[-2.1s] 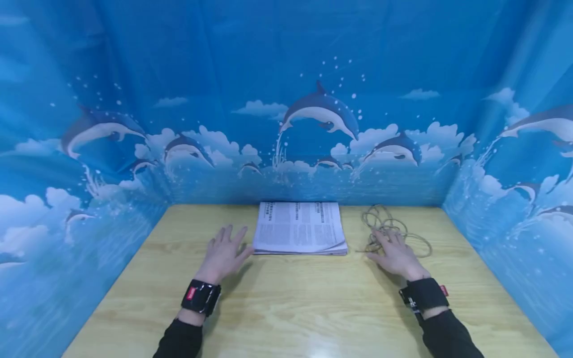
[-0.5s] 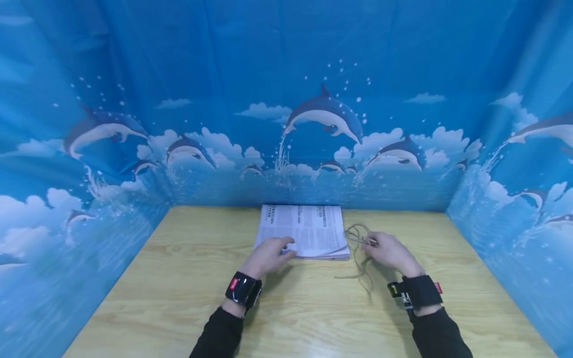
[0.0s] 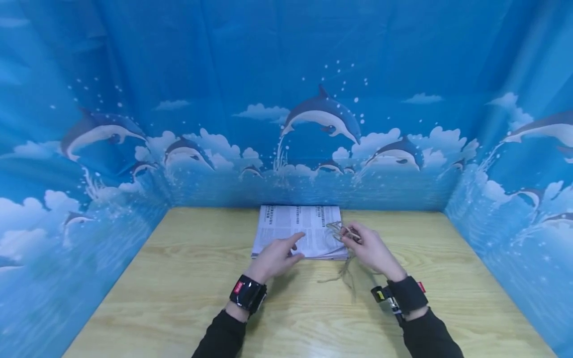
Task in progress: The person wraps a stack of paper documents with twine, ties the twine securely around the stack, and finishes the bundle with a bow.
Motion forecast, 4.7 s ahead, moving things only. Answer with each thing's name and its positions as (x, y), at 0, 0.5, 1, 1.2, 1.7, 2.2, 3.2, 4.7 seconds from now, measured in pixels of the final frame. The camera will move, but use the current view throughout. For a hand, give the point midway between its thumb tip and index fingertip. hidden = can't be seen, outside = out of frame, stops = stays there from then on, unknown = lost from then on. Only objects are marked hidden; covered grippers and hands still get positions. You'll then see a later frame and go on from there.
brown twine: (343, 241) (331, 249) (335, 244) (334, 242) (346, 240) (324, 257) (319, 266) (313, 271)
left hand: (304, 245) (312, 245) (293, 242) (278, 239) (254, 233) (173, 247) (258, 276) (255, 268)
right hand: (341, 237) (328, 245) (352, 231) (368, 227) (384, 229) (414, 212) (376, 273) (372, 265)

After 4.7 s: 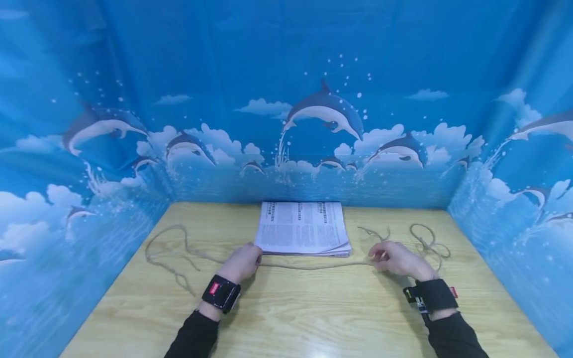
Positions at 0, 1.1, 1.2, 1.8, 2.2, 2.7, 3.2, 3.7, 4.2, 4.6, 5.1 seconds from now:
left hand: (256, 264) (207, 266) (222, 262) (245, 268) (248, 271) (245, 270) (225, 268) (234, 268) (248, 243) (254, 238) (261, 245)
right hand: (372, 262) (395, 252) (379, 258) (376, 275) (379, 275) (380, 271) (400, 270) (417, 263) (358, 241) (341, 236) (341, 242)

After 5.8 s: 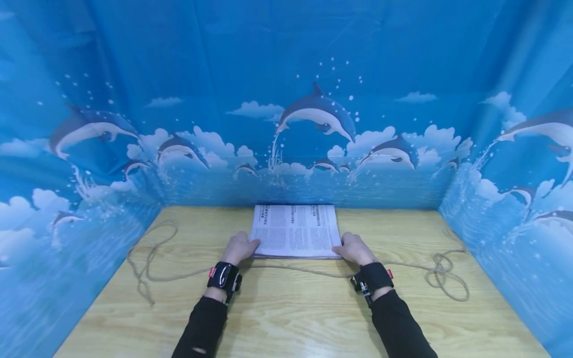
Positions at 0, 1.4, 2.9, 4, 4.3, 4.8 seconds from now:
stack of printed papers: (295, 231) (296, 229) (291, 231) (292, 219) (297, 227) (297, 238)
left hand: (253, 245) (257, 235) (253, 234) (251, 225) stops
right hand: (335, 250) (335, 251) (333, 252) (328, 233) (341, 220) (341, 225)

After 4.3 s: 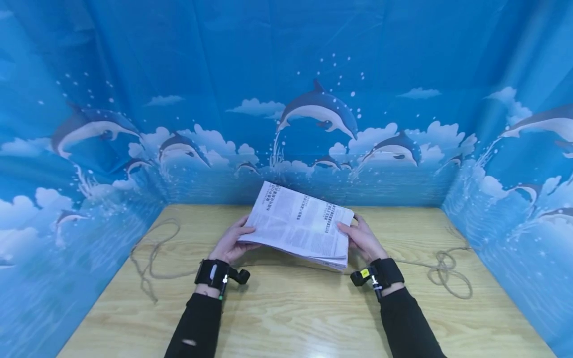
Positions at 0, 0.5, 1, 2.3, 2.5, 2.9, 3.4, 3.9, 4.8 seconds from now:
stack of printed papers: (298, 225) (299, 236) (298, 244) (301, 256) (302, 257) (303, 260) stops
brown twine: (297, 266) (297, 266) (297, 266) (297, 266) (297, 266) (297, 266) (297, 266) (297, 266) (393, 255)
left hand: (254, 221) (253, 223) (254, 226) (274, 230) (277, 231) (277, 238) (277, 239) (273, 239) (271, 245)
right hand: (342, 218) (343, 223) (334, 234) (324, 250) (324, 249) (325, 249) (324, 251) (334, 260) (343, 259)

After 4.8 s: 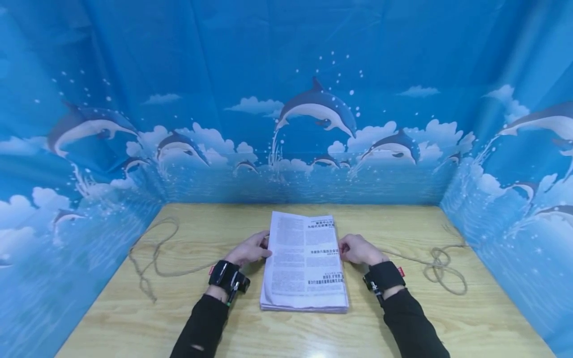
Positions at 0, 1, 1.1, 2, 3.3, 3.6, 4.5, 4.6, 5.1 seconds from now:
brown twine: (392, 253) (378, 248) (378, 248) (345, 252) (334, 229) (327, 227) (298, 227) stops
left hand: (270, 244) (266, 254) (267, 253) (254, 249) (279, 223) (280, 223) (296, 223) (298, 224) (294, 220)
right hand: (342, 257) (335, 252) (335, 249) (350, 249) (326, 212) (319, 214) (299, 231) (296, 231) (295, 229)

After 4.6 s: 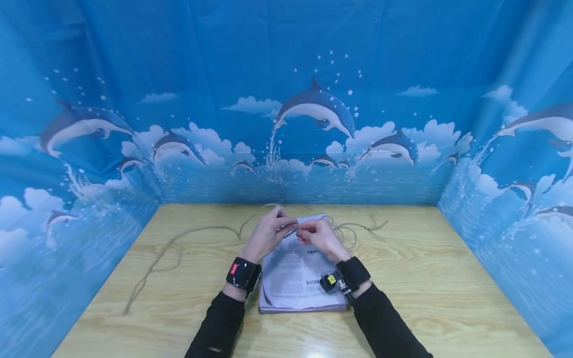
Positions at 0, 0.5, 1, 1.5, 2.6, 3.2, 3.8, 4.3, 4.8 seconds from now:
brown twine: (296, 228) (293, 226) (294, 231) (293, 233) (292, 229) (293, 228) (294, 228) (293, 228) (283, 228)
left hand: (296, 225) (293, 221) (292, 228) (288, 235) (291, 232) (294, 232) (290, 234) (281, 228) (254, 215)
right hand: (295, 232) (293, 230) (296, 231) (301, 227) (294, 230) (292, 230) (295, 226) (312, 216) (323, 220)

